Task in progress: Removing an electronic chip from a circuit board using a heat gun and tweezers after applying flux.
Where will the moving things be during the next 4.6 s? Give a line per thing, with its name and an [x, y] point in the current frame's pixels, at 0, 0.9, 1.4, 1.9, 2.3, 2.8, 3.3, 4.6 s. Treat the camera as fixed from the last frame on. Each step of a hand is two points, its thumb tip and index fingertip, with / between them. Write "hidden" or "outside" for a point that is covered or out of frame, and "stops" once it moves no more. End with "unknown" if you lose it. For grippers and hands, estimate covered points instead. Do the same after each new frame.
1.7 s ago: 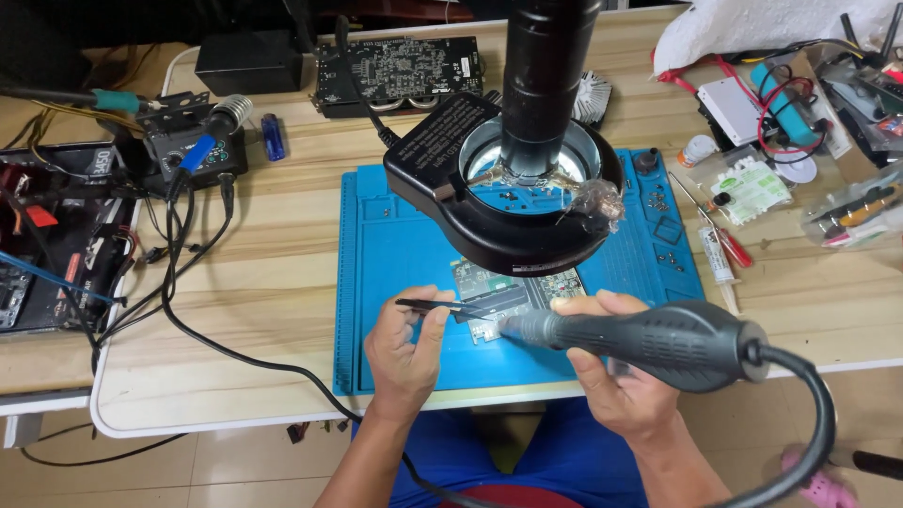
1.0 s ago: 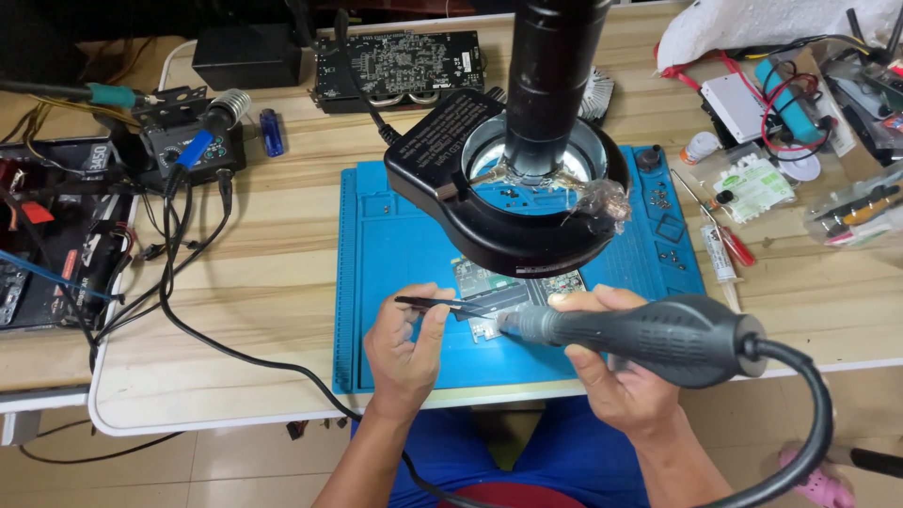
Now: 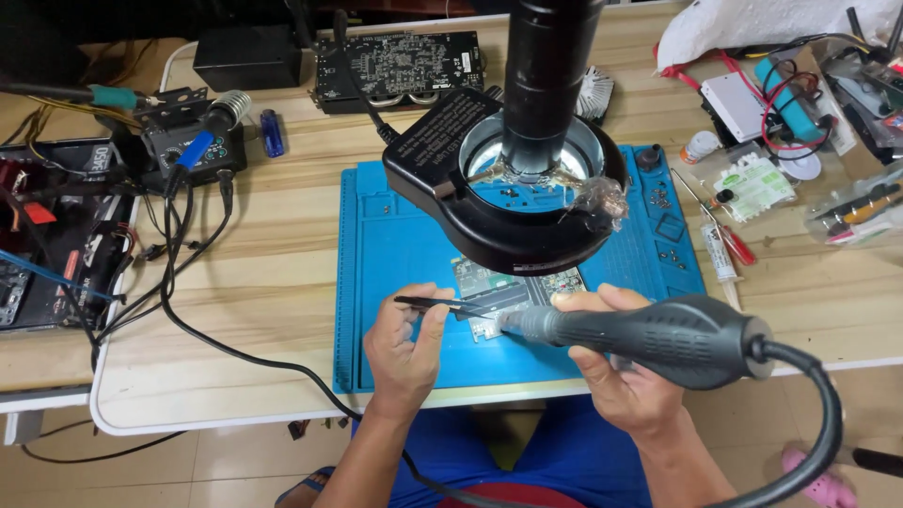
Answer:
dark gray heat gun: [652, 337] [659, 347] [661, 347] [662, 348] [668, 350] [674, 349] [676, 352] [666, 352]
right hand: [578, 351]/[600, 289] [582, 352]/[610, 296] [584, 351]/[615, 296] [585, 352]/[615, 297] [583, 349]/[619, 291] [588, 350]/[626, 291] [587, 350]/[625, 291] [589, 356]/[616, 300]

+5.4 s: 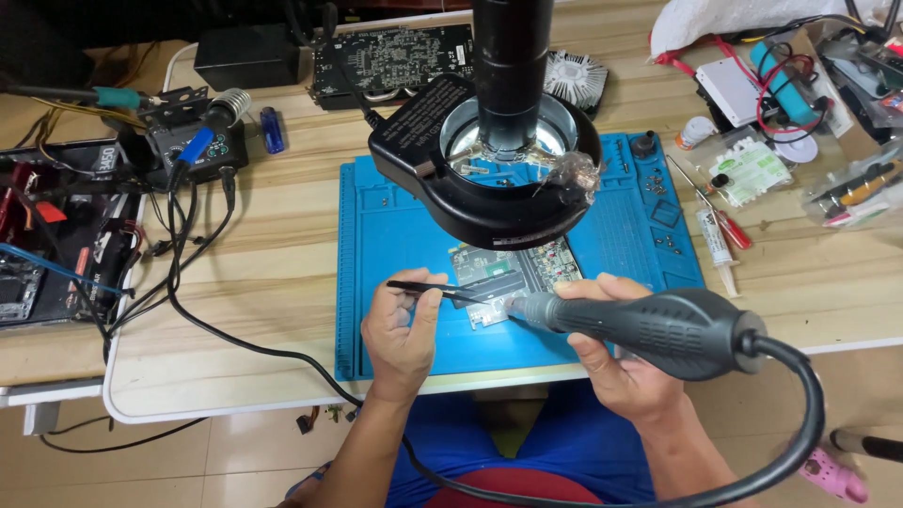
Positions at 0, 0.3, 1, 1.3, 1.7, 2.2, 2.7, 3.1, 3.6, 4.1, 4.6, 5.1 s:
dark gray heat gun: [649, 327] [642, 333] [630, 326] [637, 329] [651, 346] [632, 327] [634, 324] [632, 324] [640, 320] [642, 322] [640, 319] [632, 311]
black tweezers: [432, 288] [425, 288] [397, 290] [397, 290] [409, 293] [443, 292] [452, 302] [451, 302] [447, 302] [453, 306] stops
left hand: [434, 292]/[425, 273] [430, 293]/[422, 275] [395, 294]/[387, 277] [396, 293]/[388, 278] [407, 295]/[400, 278] [446, 292]/[438, 272] [457, 303]/[450, 285] [455, 305]/[453, 288] [450, 303]/[448, 286] [461, 310]/[456, 290] stops
right hand: [576, 336]/[595, 281] [573, 342]/[595, 283] [564, 344]/[572, 291] [571, 342]/[590, 289] [578, 347]/[614, 295] [573, 338]/[596, 292] [574, 333]/[600, 282] stops

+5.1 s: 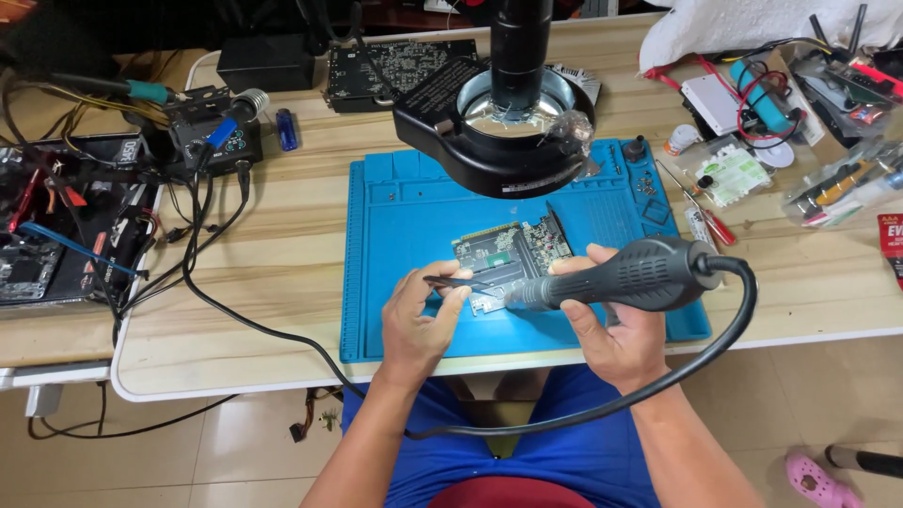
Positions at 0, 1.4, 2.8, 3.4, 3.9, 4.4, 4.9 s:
right hand: [572, 299]/[598, 248] [560, 306]/[589, 251] [566, 306]/[588, 249] [570, 298]/[594, 247] [555, 308]/[584, 255] [566, 301]/[592, 251] [567, 302]/[592, 249]

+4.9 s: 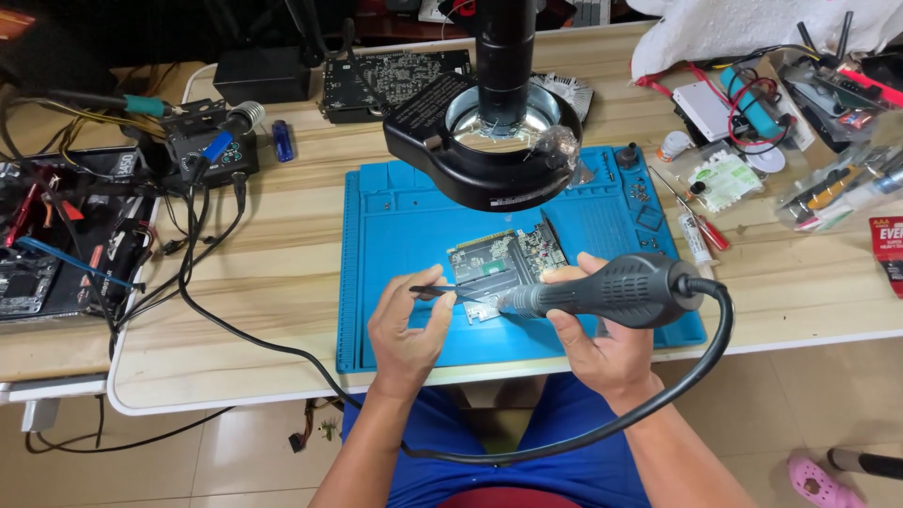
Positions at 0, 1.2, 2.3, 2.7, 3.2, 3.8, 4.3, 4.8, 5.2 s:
dark gray heat gun: [610, 294] [598, 293] [582, 303] [581, 304] [591, 301] [600, 295] [587, 299] [602, 296] [596, 296]
black tweezers: [444, 291] [433, 287] [433, 293] [427, 293] [417, 289] [419, 286] [403, 282] [413, 283] [415, 283]
left hand: [450, 294]/[440, 270] [438, 291]/[430, 273] [438, 295]/[433, 276] [435, 296]/[433, 281] [420, 290]/[418, 277] [423, 290]/[410, 271] [405, 286]/[391, 269] [413, 285]/[400, 265] [420, 285]/[406, 266]
right hand: [559, 310]/[583, 256] [544, 310]/[575, 248] [519, 322]/[544, 265] [520, 321]/[545, 263] [529, 313]/[560, 257] [544, 316]/[572, 261] [526, 317]/[553, 259] [545, 310]/[574, 254] [541, 317]/[569, 261]

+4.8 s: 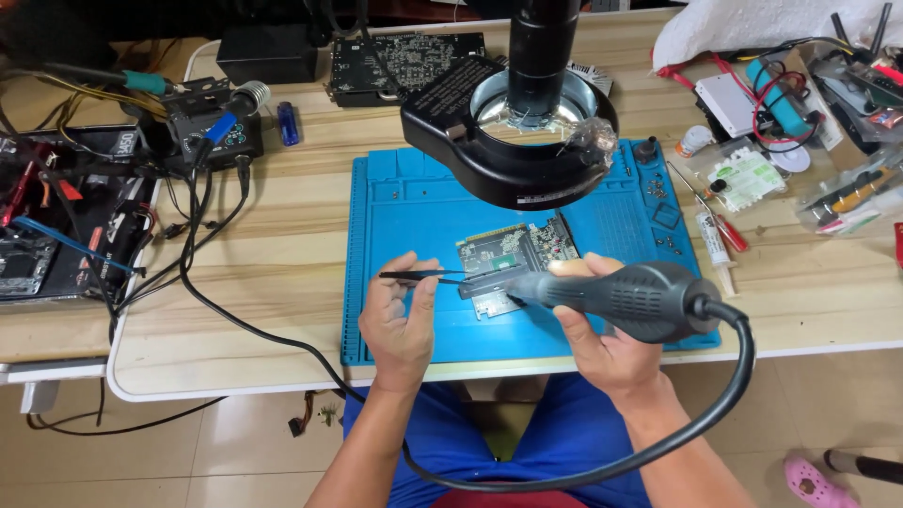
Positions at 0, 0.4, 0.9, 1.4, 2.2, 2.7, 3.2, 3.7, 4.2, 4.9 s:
left hand: [422, 279]/[409, 258] [429, 279]/[415, 259] [426, 280]/[415, 260] [416, 285]/[411, 264] [432, 285]/[414, 270] [436, 285]/[416, 263] [438, 283]/[424, 263] [441, 285]/[429, 264] stops
right hand: [559, 310]/[593, 253] [555, 317]/[587, 260] [541, 317]/[573, 258] [565, 311]/[601, 257] [551, 321]/[586, 260] [552, 321]/[590, 256] [554, 324]/[591, 259] [560, 318]/[598, 256] stops

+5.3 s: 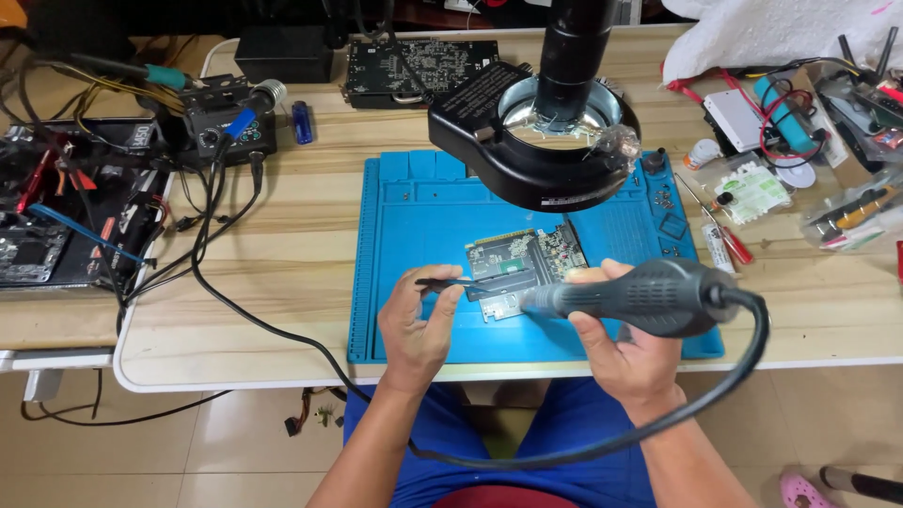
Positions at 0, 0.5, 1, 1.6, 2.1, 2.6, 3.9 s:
dark gray heat gun: [638, 299] [614, 308] [630, 308] [631, 312] [641, 310] stops
black tweezers: [450, 284] [442, 279] [440, 280] [464, 287] [482, 294] stops
left hand: [456, 285]/[450, 269] [447, 281]/[444, 263] [447, 282]/[447, 267] [468, 291]/[464, 274] [484, 299]/[483, 281] stops
right hand: [576, 316]/[609, 260] [552, 327]/[587, 269] [562, 318]/[602, 262] [565, 326]/[602, 271] [579, 323]/[610, 269] stops

